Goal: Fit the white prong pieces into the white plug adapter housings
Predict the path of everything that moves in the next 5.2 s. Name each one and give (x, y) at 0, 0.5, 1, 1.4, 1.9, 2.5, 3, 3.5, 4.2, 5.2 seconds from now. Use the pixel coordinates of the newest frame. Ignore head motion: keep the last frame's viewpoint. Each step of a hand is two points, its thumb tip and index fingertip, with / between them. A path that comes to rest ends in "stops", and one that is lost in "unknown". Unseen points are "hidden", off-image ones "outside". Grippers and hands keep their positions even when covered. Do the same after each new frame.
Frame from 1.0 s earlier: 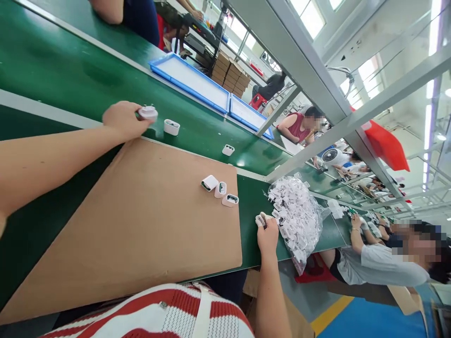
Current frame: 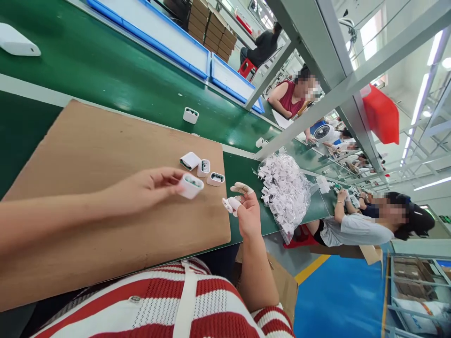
white adapter housing: (191, 186) (185, 198) (181, 200) (181, 200) (184, 199) (150, 95) (121, 87) stops
white prong piece: (231, 204) (194, 198) (190, 198) (190, 198) (193, 197) (150, 89) (118, 75) stops
white adapter housing: (190, 115) (190, 115) (190, 115) (190, 115) (190, 115) (190, 115) (91, 70) (173, 195) (175, 201) (171, 200)
white prong piece: hidden hidden hidden hidden hidden hidden (248, 185) (224, 194) (201, 192) (187, 198)
left hand: (196, 190)/(195, 186) (192, 205)/(195, 201) (192, 206)/(187, 208) (192, 205)/(190, 206) (193, 204)/(188, 206) (167, 99)/(152, 97) (125, 70)/(86, 60) (184, 196)/(185, 191) (179, 208)/(194, 194) (181, 206)/(174, 204)
right hand: (230, 196)/(232, 190) (208, 204)/(197, 199) (201, 202)/(194, 204) (205, 202)/(194, 202) (200, 201)/(192, 195) (260, 182)/(261, 177) (245, 181)/(246, 176) (217, 190)/(219, 187) (198, 191)/(199, 185) (192, 202)/(183, 204)

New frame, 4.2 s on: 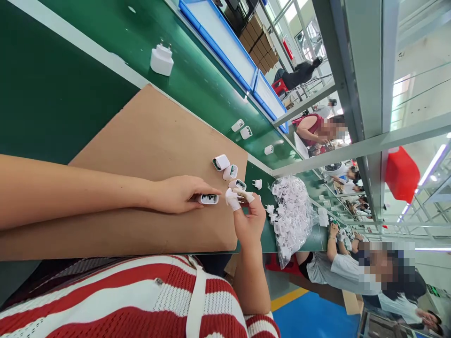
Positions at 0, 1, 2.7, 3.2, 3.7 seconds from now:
white prong piece: (233, 198) (213, 195) hidden hidden hidden
left hand: (205, 205)/(219, 195) (209, 205)/(201, 200) unknown
right hand: (231, 197)/(231, 191) (217, 203)/(209, 202) unknown

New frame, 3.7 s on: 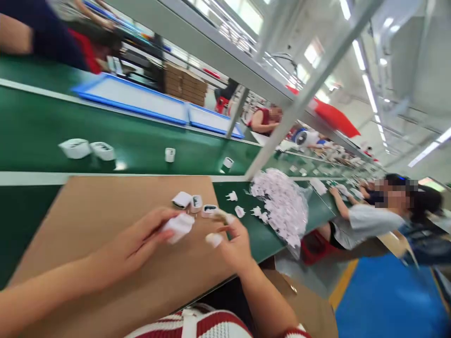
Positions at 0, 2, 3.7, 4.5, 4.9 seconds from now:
white adapter housing: (228, 163) (228, 163) hidden (204, 240) (211, 244)
white prong piece: (240, 211) (236, 204) (245, 208) (214, 236) (219, 231)
right hand: (208, 232)/(212, 213) (231, 207)/(236, 198) (243, 202)/(241, 203) (215, 237)/(212, 230) (217, 230)/(218, 223)

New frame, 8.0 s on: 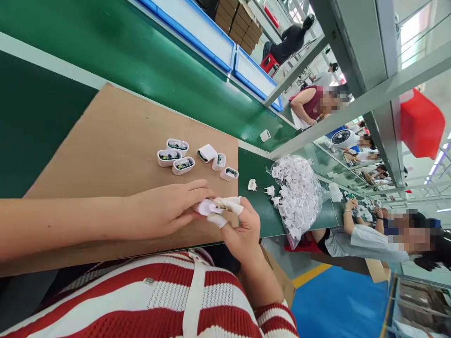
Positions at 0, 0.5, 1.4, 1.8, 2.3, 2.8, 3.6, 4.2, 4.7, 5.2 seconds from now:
white adapter housing: (204, 207) (205, 229) (136, 71) (106, 57) (106, 57) (106, 57) (106, 57) (106, 57) (106, 57) hidden
white prong piece: (213, 207) (216, 230) (137, 62) (100, 40) (100, 40) (100, 40) (100, 40) (100, 40) (100, 40) hidden
white adapter housing: (169, 157) (169, 157) (169, 157) (169, 157) (151, 174) (194, 200) (193, 198) (156, 92) (127, 67) (127, 67)
white prong piece: (252, 185) (252, 185) (253, 184) (250, 192) (233, 201) (201, 201) (199, 195) (158, 82) (142, 69) (123, 54)
white adapter housing: (265, 135) (265, 135) (265, 135) (265, 135) (265, 135) (265, 135) (265, 135) (265, 135) (189, 85) (219, 95)
white prong piece: hidden hidden hidden hidden hidden hidden hidden (270, 194) (278, 200) (269, 207)
left hand: (203, 212)/(216, 207) (209, 231)/(215, 232) (157, 80)/(139, 68) (156, 148)/(156, 134) (156, 181)/(159, 170) (198, 206)/(200, 201) (196, 202)/(195, 203) (168, 94)/(153, 90) (193, 86)/(169, 55) (224, 98)/(210, 79)
right hand: (212, 216)/(215, 202) (218, 230)/(219, 222) (252, 187)/(254, 182) (249, 195)/(252, 185) (231, 199)/(234, 190) (215, 206)/(204, 200) (200, 201)/(195, 197) (264, 191)/(265, 187) (263, 193)/(267, 189) (251, 202)/(256, 194)

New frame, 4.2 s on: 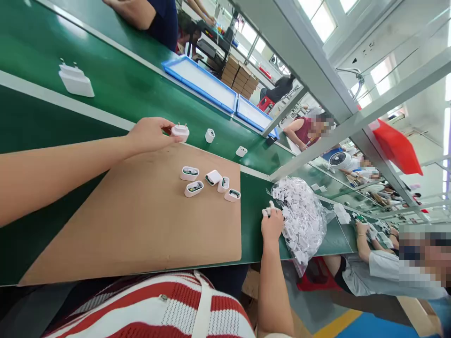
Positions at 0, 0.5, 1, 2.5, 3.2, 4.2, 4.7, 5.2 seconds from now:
white adapter housing: (179, 134) (162, 121) (162, 121) (162, 121) (162, 121) hidden hidden hidden
white prong piece: (181, 129) (172, 122) (162, 114) hidden hidden hidden hidden hidden
white adapter housing: (210, 136) (202, 130) (219, 133) (205, 210) (210, 210) (139, 104) stops
white prong piece: (268, 210) (272, 211) (266, 218) (205, 205) (213, 206) (139, 97) (139, 97) hidden
white adapter housing: (242, 151) (242, 151) (242, 151) (242, 151) (242, 151) (171, 120) (220, 214) (218, 214)
white prong piece: hidden hidden hidden hidden hidden (271, 211) (247, 211) (226, 212)
left hand: (187, 136)/(176, 133) (205, 128)/(189, 109) (228, 135)/(218, 122) (213, 217)/(209, 219) (211, 219)/(217, 210) (181, 116)/(173, 114) (222, 215)/(223, 212) (219, 218)/(218, 217)
right hand: (266, 211)/(267, 207) (264, 211)/(268, 208) (252, 219)/(257, 212) (219, 212)/(210, 212) (208, 219)/(215, 198) (271, 214)/(272, 207) (245, 213)/(248, 206) (228, 220)/(226, 208)

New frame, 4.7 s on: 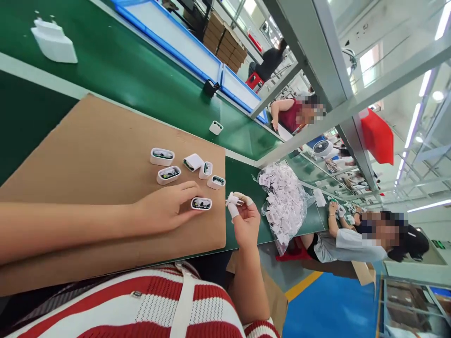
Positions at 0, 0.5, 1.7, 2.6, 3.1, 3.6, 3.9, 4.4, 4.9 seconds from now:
white adapter housing: (201, 204) (196, 202) (196, 203) (143, 78) (127, 70) (109, 62) stops
white prong piece: (232, 201) (207, 202) (204, 199) (148, 72) (131, 61) (111, 48) (111, 48) (111, 48) hidden
white adapter housing: (216, 128) (216, 128) (216, 128) (216, 128) (216, 128) (170, 121) (187, 201) (195, 203) (191, 202)
white prong piece: hidden hidden hidden hidden (250, 195) (244, 199) (231, 202) (214, 204) (201, 202)
left hand: (202, 205)/(204, 201) (200, 208)/(199, 206) (201, 207)/(196, 209) (149, 84)/(138, 73) unknown
right hand: (230, 202)/(233, 194) (210, 209)/(208, 197) (208, 208)/(204, 208) (259, 186)/(258, 180) (251, 190)/(247, 186) (240, 200)/(243, 189) (229, 202)/(227, 196) (212, 206)/(212, 197) (206, 203)/(200, 196)

